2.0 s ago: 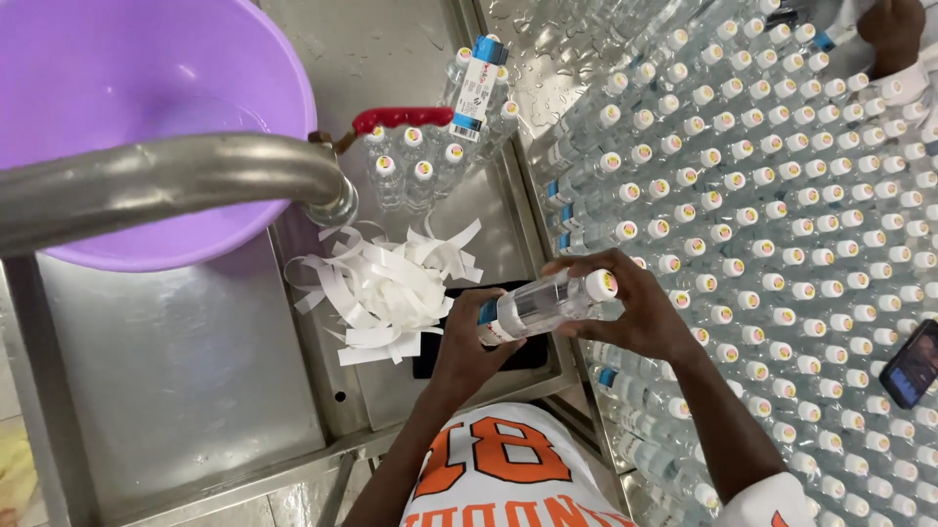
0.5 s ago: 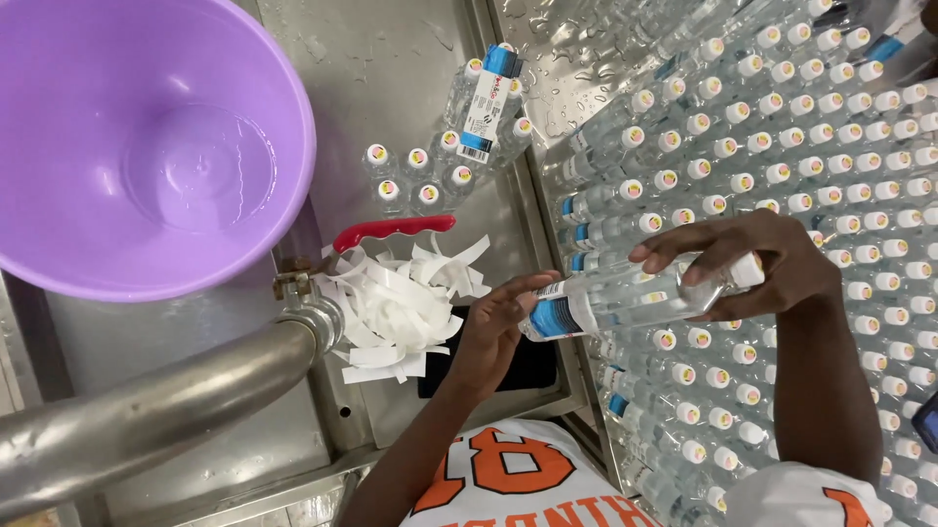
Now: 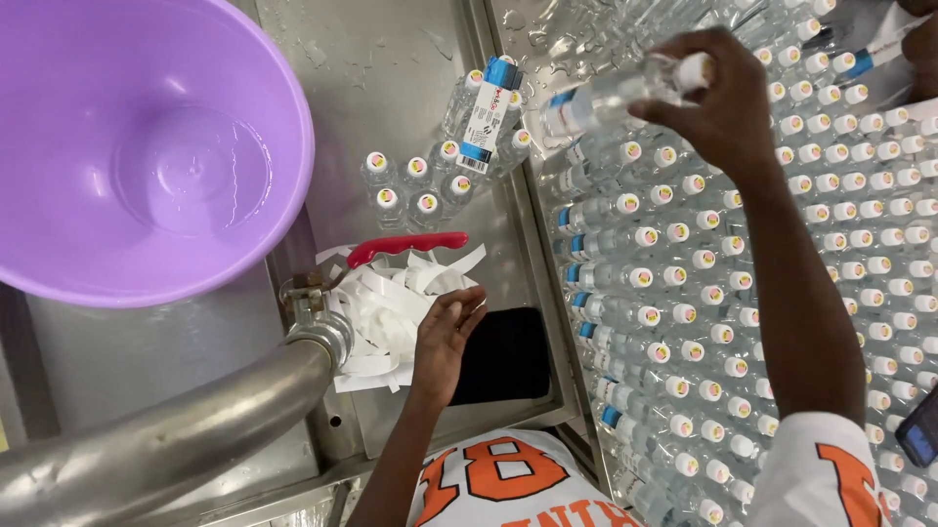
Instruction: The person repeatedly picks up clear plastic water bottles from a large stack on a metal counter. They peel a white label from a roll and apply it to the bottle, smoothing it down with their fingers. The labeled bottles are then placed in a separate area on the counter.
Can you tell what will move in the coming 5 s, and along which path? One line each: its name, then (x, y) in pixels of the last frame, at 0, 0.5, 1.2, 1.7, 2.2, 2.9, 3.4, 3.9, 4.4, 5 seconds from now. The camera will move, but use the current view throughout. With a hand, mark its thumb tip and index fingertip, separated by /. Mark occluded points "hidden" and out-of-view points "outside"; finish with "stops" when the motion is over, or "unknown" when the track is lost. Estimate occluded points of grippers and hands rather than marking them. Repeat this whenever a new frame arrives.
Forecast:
clear water bottle with white cap: (621, 100) (591, 113) (597, 116) (597, 116) (597, 116) hidden hidden hidden hidden hidden
clear water bottle with white cap: (425, 218) (425, 218) (425, 218) (425, 218) (419, 223) (510, 346) (474, 358) (511, 354) (477, 361) (495, 394)
blue and white bottle label: (488, 116) (488, 116) (484, 115) (457, 241) (415, 364) (456, 384) (458, 381) (459, 384) (473, 379) (507, 392)
left hand: (457, 306)/(468, 294) (416, 346)/(424, 337) (420, 350)/(428, 344) (425, 360)/(405, 329) (386, 359)/(388, 361) (409, 365)/(406, 360) (418, 373)/(401, 358) (421, 373)/(404, 356) (423, 363)/(424, 352) (481, 385)/(479, 371)
right hand: (630, 105)/(668, 51) (597, 112)/(604, 79) (494, 176)/(465, 163) (460, 259)/(454, 252) (412, 231)/(428, 196) (495, 318)/(517, 298) (461, 355)/(482, 331) (505, 356)/(536, 334) (475, 367)/(488, 342) (492, 401)/(503, 373)

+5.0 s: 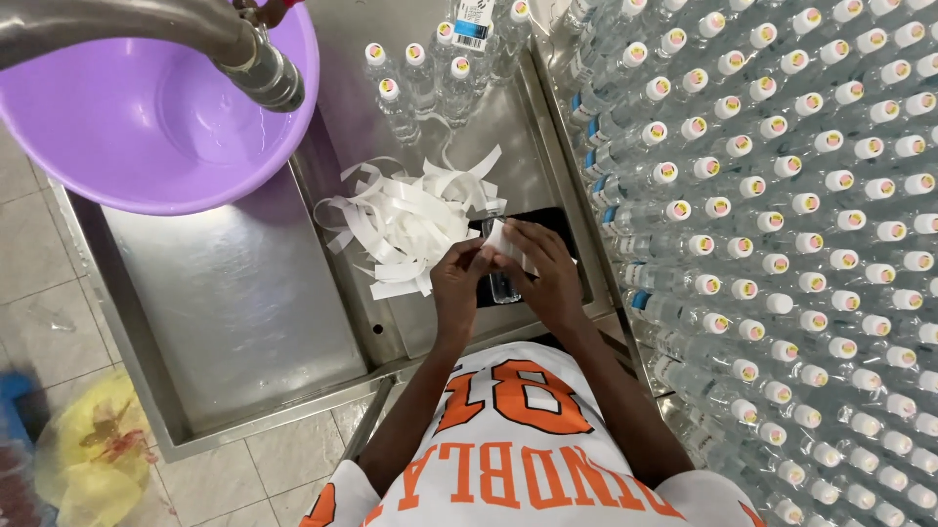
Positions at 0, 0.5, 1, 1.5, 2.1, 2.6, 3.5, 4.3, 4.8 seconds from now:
blue and white bottle label: (509, 246) (523, 258) (523, 268) (531, 262) (506, 272) (511, 254) (500, 250) (491, 250) (521, 269)
left hand: (486, 248)/(485, 237) (505, 255)/(505, 246) (508, 258)/(509, 253) (510, 256)/(511, 252) (496, 248)/(482, 222) (507, 254)/(506, 244) (428, 234)/(448, 247) (461, 233)/(496, 240) (492, 266)/(488, 264)
right hand: (496, 258)/(504, 228) (513, 265)/(522, 245) (516, 271)/(517, 249) (559, 237)/(551, 235) (574, 239)/(559, 222) (532, 245)/(526, 249) (533, 249)/(527, 251) (508, 287)/(491, 285) (574, 289)/(559, 277)

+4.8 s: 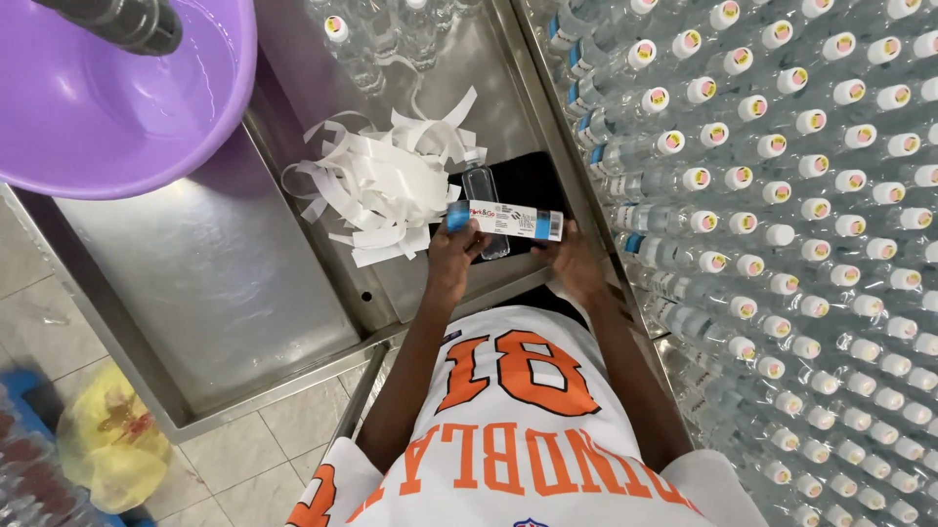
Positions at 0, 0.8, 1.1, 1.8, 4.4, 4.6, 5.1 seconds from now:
clear water bottle with white cap: (485, 208) (485, 208) (485, 208) (486, 212) (622, 275) (648, 240) (634, 213)
blue and white bottle label: (506, 221) (494, 236) (494, 236) (493, 237) hidden (574, 234) (574, 218)
left hand: (474, 221)/(470, 219) (470, 242)/(462, 247) (471, 243)/(463, 247) (473, 243)/(467, 247) (616, 236)/(597, 197) (615, 261)/(585, 210) (586, 235)/(577, 179)
right hand: (563, 238)/(548, 226) (508, 229)/(512, 229) (510, 229)/(515, 232) (502, 233)/(508, 237) (589, 286)/(590, 206) (641, 219)/(655, 194) (638, 212)/(680, 173)

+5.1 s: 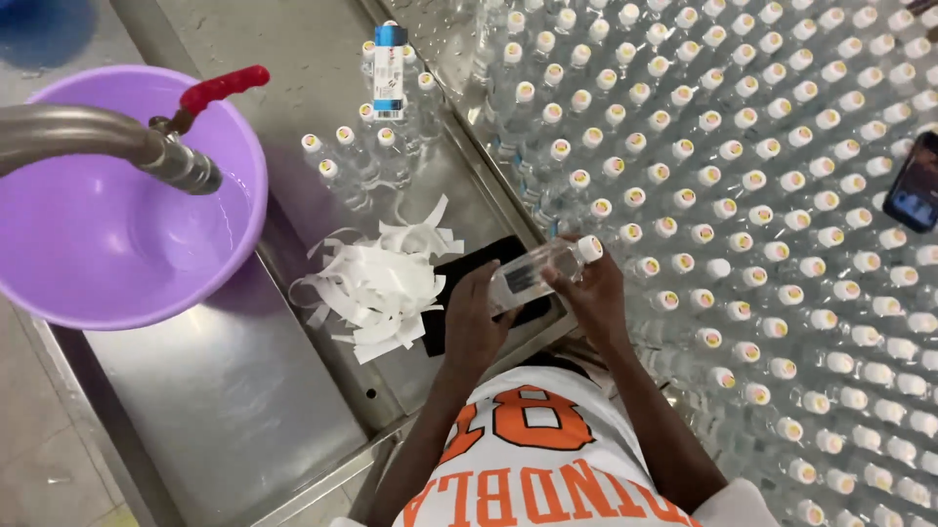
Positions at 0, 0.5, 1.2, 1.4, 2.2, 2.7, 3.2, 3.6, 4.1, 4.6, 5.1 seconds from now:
clear water bottle with white cap: (542, 272) (469, 218) (431, 70) (412, 74) hidden hidden hidden hidden hidden hidden hidden
clear water bottle with white cap: (344, 187) (344, 187) (344, 187) (344, 187) (411, 241) (435, 288) (442, 292) stops
blue and white bottle label: (503, 290) (437, 260) hidden hidden hidden hidden hidden hidden hidden hidden hidden
blue and white bottle label: (388, 72) (388, 72) (388, 72) (388, 72) (388, 72) (388, 72) (350, 94) (393, 235) (448, 278) (465, 288) (474, 296)
left hand: (520, 302)/(496, 260) (466, 315)/(424, 284) (418, 320)/(390, 302) (418, 317)/(392, 297) (359, 298)/(347, 287) (359, 302)/(346, 292) (362, 295)/(354, 285) (362, 277)/(348, 261) (418, 283)/(421, 270) (448, 286)/(448, 281) (466, 292)/(458, 278)
right hand: (545, 271)/(567, 235) (480, 217)/(473, 161) (431, 81)/(426, 42) (395, 96)/(375, 79) (406, 229)/(424, 199) (415, 256)/(429, 243) (364, 141)/(349, 135) (367, 209)/(363, 181) (431, 285)/(430, 251) (453, 292)/(453, 270) (467, 280)/(464, 269)

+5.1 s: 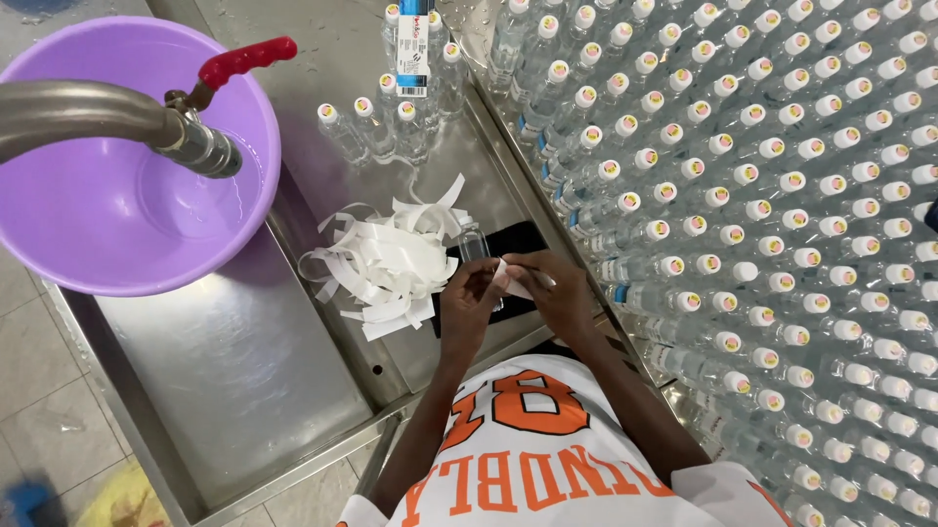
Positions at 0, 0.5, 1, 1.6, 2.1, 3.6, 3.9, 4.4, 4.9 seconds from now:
blue and white bottle label: (511, 280) (512, 288) (512, 283) (501, 293) (510, 279) (502, 249) (521, 241) (469, 272) (494, 288)
white label backing strip: hidden hidden hidden hidden hidden (472, 235) (422, 247) (343, 205) (343, 205)
left hand: (505, 277)/(499, 261) (502, 272)/(508, 267) (500, 275)/(506, 268) (491, 270)/(481, 246) (498, 272)/(504, 263) (486, 251)/(489, 244) (386, 247)/(390, 251) (432, 264)/(471, 264) (475, 288)/(473, 295)
right hand: (509, 266)/(507, 254) (507, 264)/(505, 259) (521, 260)/(519, 262) (512, 266)/(513, 260) (512, 271)/(507, 271) (531, 255)/(525, 255) (582, 247)/(577, 243) (486, 309)/(467, 307) (544, 291)/(536, 280)

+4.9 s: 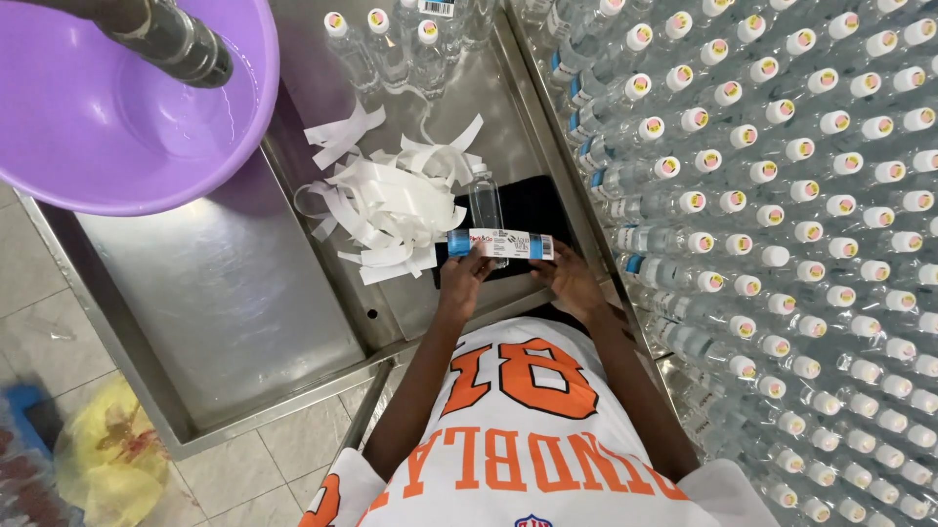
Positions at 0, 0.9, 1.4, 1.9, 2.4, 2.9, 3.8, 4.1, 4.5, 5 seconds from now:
clear water bottle with white cap: (487, 217) (487, 217) (487, 217) (490, 210) (482, 236) (474, 239) (575, 228) (536, 236) (467, 154) outside
blue and white bottle label: (501, 244) (495, 249) (493, 247) (500, 236) (517, 235) (507, 238) (530, 222) (510, 233) (470, 200) hidden
left hand: (481, 242)/(477, 249) (477, 249)/(469, 255) (483, 251)/(473, 254) (480, 241)/(467, 247) (469, 205)/(458, 210) (482, 211)/(465, 205) (532, 244)/(517, 208) (519, 248)/(506, 208) (501, 211)/(470, 173) (450, 203)/(384, 168)
right hand: (554, 254)/(547, 241) (511, 244)/(514, 247) (509, 247)/(512, 248) (498, 235)/(521, 229) (524, 257)/(532, 230) (498, 248)/(510, 217) (552, 227)/(573, 199) (526, 257)/(540, 196) (527, 187)/(527, 119) outside

